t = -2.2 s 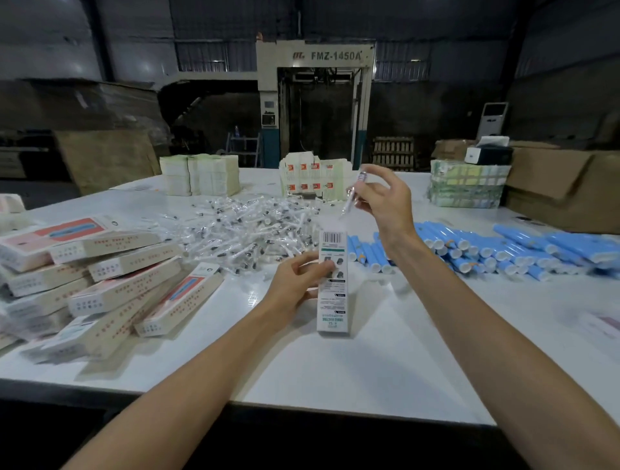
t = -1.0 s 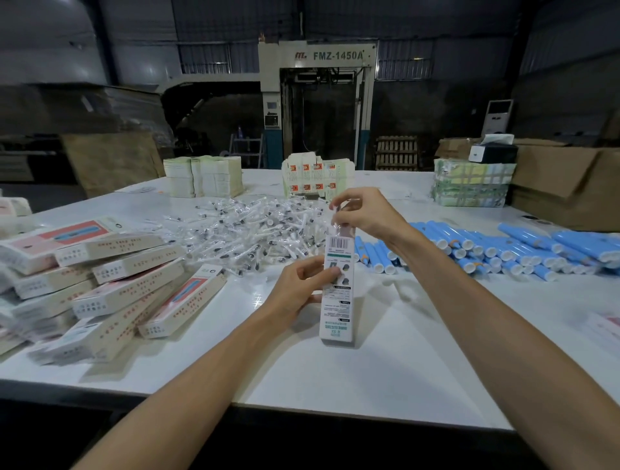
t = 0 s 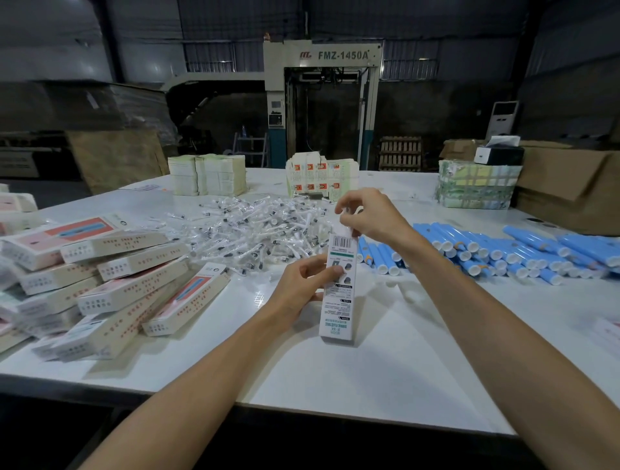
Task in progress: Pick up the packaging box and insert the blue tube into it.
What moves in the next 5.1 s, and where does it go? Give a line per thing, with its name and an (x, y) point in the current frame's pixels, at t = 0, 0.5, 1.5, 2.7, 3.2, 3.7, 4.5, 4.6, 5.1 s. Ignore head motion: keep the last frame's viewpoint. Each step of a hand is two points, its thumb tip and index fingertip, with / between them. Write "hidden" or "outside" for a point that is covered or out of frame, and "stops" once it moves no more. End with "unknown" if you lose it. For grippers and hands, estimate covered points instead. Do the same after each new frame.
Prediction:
white printed packaging box: (339, 288) (340, 287) (341, 285) (343, 301) (340, 299) (342, 305) (343, 312) (343, 310) (340, 293)
left hand: (341, 264)/(344, 257) (341, 266)/(344, 257) (340, 267)/(337, 257) (346, 279)/(342, 245) (344, 275)/(335, 242) (347, 282)/(334, 244) (347, 289)/(345, 255) (346, 285)/(343, 254) (335, 240)/(335, 231)
right hand: (347, 217)/(339, 214) (355, 207)/(351, 199) (342, 239)/(336, 237) (357, 242)/(349, 241) (354, 234)/(346, 246) (349, 250)/(347, 250) (350, 256)/(342, 263) (349, 253)/(339, 257) (346, 240)/(345, 233)

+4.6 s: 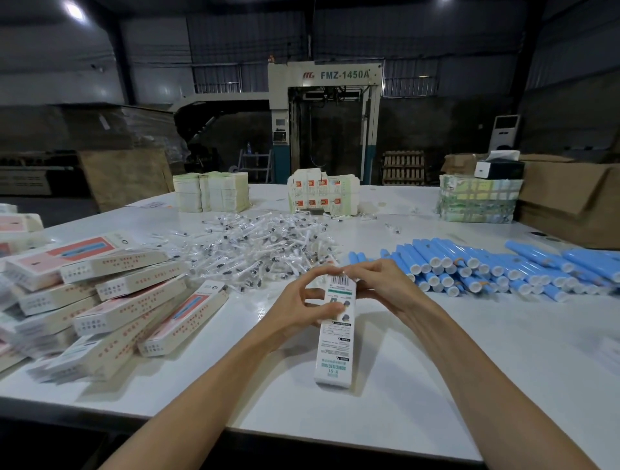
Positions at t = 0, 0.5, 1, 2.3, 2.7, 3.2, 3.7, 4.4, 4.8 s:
white printed packaging box: (336, 330) (332, 313) (334, 318) outside outside outside hidden hidden hidden
white printed packaging box: (185, 319) (185, 319) (185, 319) (185, 319) (185, 319) (185, 319) (176, 336) (246, 296) (313, 294)
left hand: (342, 304)/(339, 272) (330, 259)/(330, 249) (332, 262)/(331, 254) (352, 316)/(366, 311) (351, 317)/(365, 320) (347, 314)/(356, 314) (233, 289)/(224, 277) (250, 254)/(238, 273) (298, 257)/(317, 265)
right hand: (345, 271)/(335, 276) (341, 258)/(340, 251) (340, 262)/(337, 258) (571, 299)/(585, 289) outside (467, 283)/(462, 286) (342, 296)/(339, 304) (342, 294)/(337, 302) (382, 282)/(385, 270)

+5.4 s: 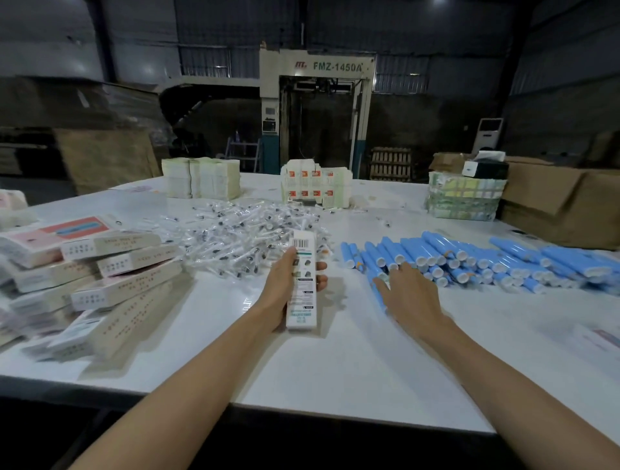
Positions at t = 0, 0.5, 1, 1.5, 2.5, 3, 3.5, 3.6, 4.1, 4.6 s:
white printed packaging box: (302, 283) (313, 281) (309, 281) (299, 282) (270, 256) (319, 269) (319, 273) (319, 272) (334, 277) (344, 280)
blue tube: (376, 284) (385, 257) (345, 209) (327, 233) hidden hidden hidden hidden hidden hidden
white brush head in clear wrapper: hidden hidden hidden hidden hidden (351, 200) (329, 223) hidden hidden hidden
left hand: (295, 249)/(312, 256) (317, 256)/(321, 259) (320, 256)/(325, 260) (315, 253)/(329, 262) (271, 237)/(286, 245) (325, 257)/(322, 251) (323, 256)/(322, 248) (321, 254)/(321, 247) (326, 256)/(304, 231) (327, 257)/(318, 234)
right hand: (381, 275)/(394, 281) (380, 242)/(383, 254) (345, 200)/(353, 199) (323, 234)/(327, 220) (290, 278)/(289, 276) (354, 194)/(362, 182) (327, 224)/(326, 215) (325, 228)/(323, 228) (328, 253)/(336, 231) (332, 255)/(327, 249)

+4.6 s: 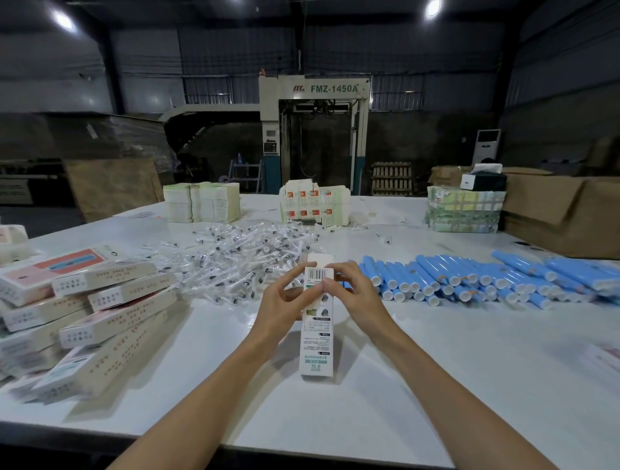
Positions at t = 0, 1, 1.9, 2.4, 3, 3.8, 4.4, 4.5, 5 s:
white printed packaging box: (318, 321) (320, 332) (323, 338) (322, 344) (320, 328) (319, 343) (307, 345) stops
left hand: (320, 282)/(310, 258) (328, 291)/(325, 271) (334, 302)/(324, 273) (337, 303)/(329, 272) (324, 285)/(316, 269) (322, 286)/(318, 277) (319, 286)/(316, 281) (320, 286)/(316, 281) (321, 290)/(319, 288)
right hand: (325, 279)/(321, 273) (341, 264)/(335, 271) (337, 274)/(333, 281) (337, 287)/(334, 287) (329, 275)/(326, 270) (333, 283)/(325, 285) (326, 288)/(324, 287) (325, 290)/(326, 288) (326, 297)/(325, 296)

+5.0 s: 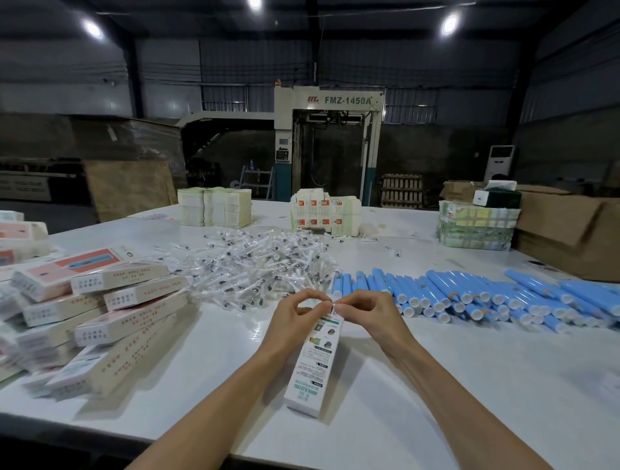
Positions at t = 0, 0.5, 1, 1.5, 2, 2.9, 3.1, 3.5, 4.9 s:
white printed packaging box: (315, 361) (320, 361) (344, 345) (485, 361) outside (586, 390) stops
white printed packaging box: (119, 276) (119, 276) (119, 276) (119, 276) (119, 276) (119, 276) (119, 276) (119, 276) (320, 295)
left hand: (330, 301)/(329, 299) (330, 303)/(330, 303) (328, 290)/(325, 288) (354, 324)/(357, 311) (348, 337)/(362, 338) (343, 338)/(346, 333) (299, 313)/(301, 302) (157, 260)/(152, 257) (325, 284)/(327, 285)
right hand: (336, 308)/(335, 308) (335, 308)/(336, 309) (351, 297)/(340, 301) (445, 315)/(438, 316) (606, 393)/outside (366, 308)/(366, 318) (362, 317)/(358, 324) (361, 317)/(356, 324) (372, 309)/(367, 311)

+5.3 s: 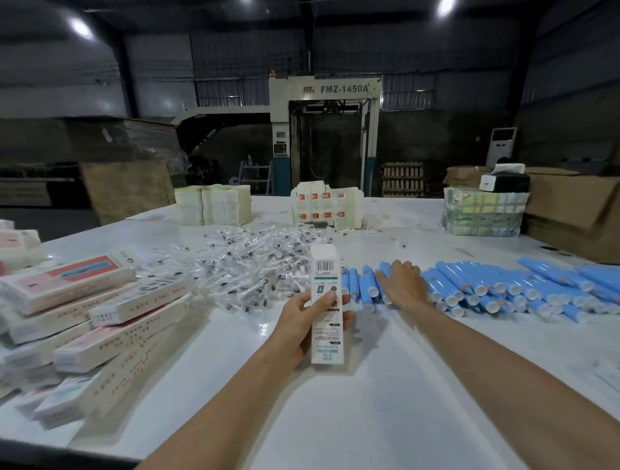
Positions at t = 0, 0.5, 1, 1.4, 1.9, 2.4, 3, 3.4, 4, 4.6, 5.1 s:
white printed packaging box: (326, 308) (329, 307) (339, 324) (340, 327) (295, 305) (289, 304) (328, 313) (339, 322) (335, 320) (346, 327) (347, 339)
blue tube: (390, 280) (391, 242) (369, 230) (349, 255) hidden hidden hidden hidden hidden hidden hidden
white brush head in clear wrapper: hidden hidden hidden hidden hidden hidden (387, 246) (350, 252) hidden hidden hidden
left hand: (336, 294)/(335, 289) (337, 295)/(336, 285) (352, 307)/(350, 298) (353, 307)/(351, 298) (301, 287)/(299, 286) (295, 289)/(295, 285) (337, 298)/(334, 287) (348, 306)/(348, 292) (347, 304)/(347, 292) (353, 306)/(326, 262) (358, 315)/(337, 272)
right hand: (382, 270)/(394, 270) (396, 247)/(384, 255) (355, 236)/(394, 190) (345, 246)/(351, 237) (354, 274)/(346, 270) (317, 285)/(315, 287) (400, 247)/(410, 237) (360, 231)/(354, 227) (338, 263)/(335, 259) (348, 288)/(353, 258) (352, 289)/(349, 284)

